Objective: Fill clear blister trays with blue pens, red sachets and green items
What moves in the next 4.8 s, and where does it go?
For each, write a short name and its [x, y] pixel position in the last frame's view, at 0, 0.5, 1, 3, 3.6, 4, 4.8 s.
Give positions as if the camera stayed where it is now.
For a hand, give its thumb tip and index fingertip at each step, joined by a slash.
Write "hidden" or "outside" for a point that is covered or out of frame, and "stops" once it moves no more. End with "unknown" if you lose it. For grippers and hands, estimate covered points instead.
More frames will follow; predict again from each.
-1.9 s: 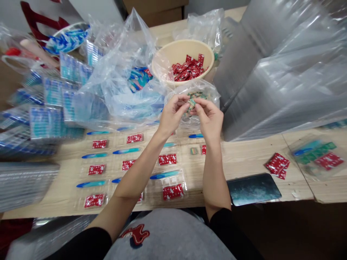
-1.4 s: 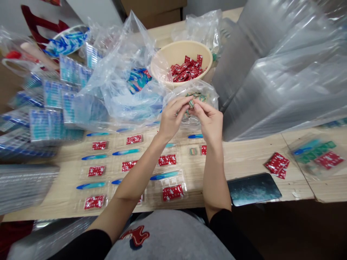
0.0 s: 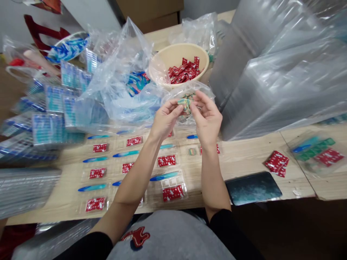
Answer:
small green eraser: [185, 105] [171, 114] [146, 194] hidden [151, 200] stops
black smartphone: [253, 188] [253, 188] [253, 188] [253, 188] [253, 188] [250, 191] [237, 227]
left hand: [182, 105]/[184, 101] [171, 119]/[174, 110] [145, 194]/[147, 190] outside/[45, 244] [109, 209]/[111, 209] [241, 225]/[245, 196] [232, 245]/[222, 211]
right hand: [190, 103]/[191, 91] [173, 120]/[172, 111] [167, 189]/[166, 182] outside [139, 227]/[128, 182] [271, 234]/[257, 218] [294, 246]/[238, 216]

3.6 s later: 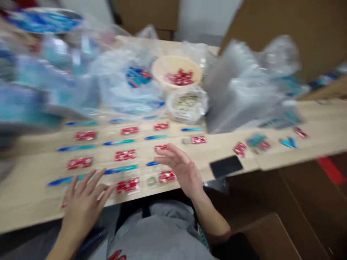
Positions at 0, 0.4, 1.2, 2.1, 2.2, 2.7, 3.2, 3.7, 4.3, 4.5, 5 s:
black smartphone: [226, 167] [228, 169] [222, 192] [194, 187] [195, 189] [198, 193] [197, 192] [200, 182] [199, 182] [198, 182] [202, 184]
left hand: [116, 188]/[114, 190] [224, 189]/[226, 169] [223, 196]/[213, 180] [195, 205]/[192, 181] [196, 210]/[194, 184] [201, 240]/[199, 190] unknown
right hand: [188, 159]/[160, 145] [242, 189]/[233, 185] [254, 188]/[225, 178] [219, 179]/[186, 177] [222, 181]/[184, 181] [231, 184]/[191, 177] [228, 181]/[191, 177] [230, 172]/[193, 167] [228, 174]/[193, 167] [227, 174]/[193, 166] [232, 176]/[195, 173]

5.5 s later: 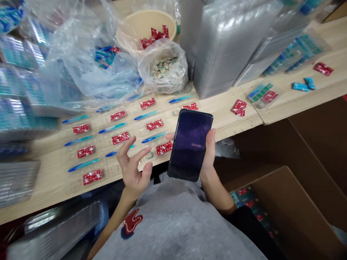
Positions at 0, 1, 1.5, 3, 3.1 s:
black smartphone: [190, 145] [184, 150] [185, 151] [189, 157] [188, 157]
left hand: [150, 161]/[150, 148] [196, 180]/[195, 148] [151, 158]/[148, 147] [141, 171]/[144, 159] [143, 179]/[148, 163]
right hand: [211, 125]/[179, 125] [205, 134]/[169, 133] [207, 133]/[165, 133] [217, 136]/[164, 138] [218, 137]/[163, 138]

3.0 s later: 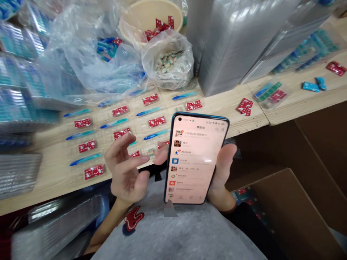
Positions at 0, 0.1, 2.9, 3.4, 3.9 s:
black smartphone: [195, 158] [195, 158] [184, 149] [192, 137] [189, 144]
left hand: [145, 171]/[148, 159] [146, 179]/[152, 163] [158, 204]/[164, 157] [180, 211]/[182, 179] [162, 207]/[170, 159]
right hand: [226, 137]/[169, 136] [228, 138]/[168, 137] [219, 135]/[168, 132] [220, 115]/[179, 112] [222, 126]/[171, 123]

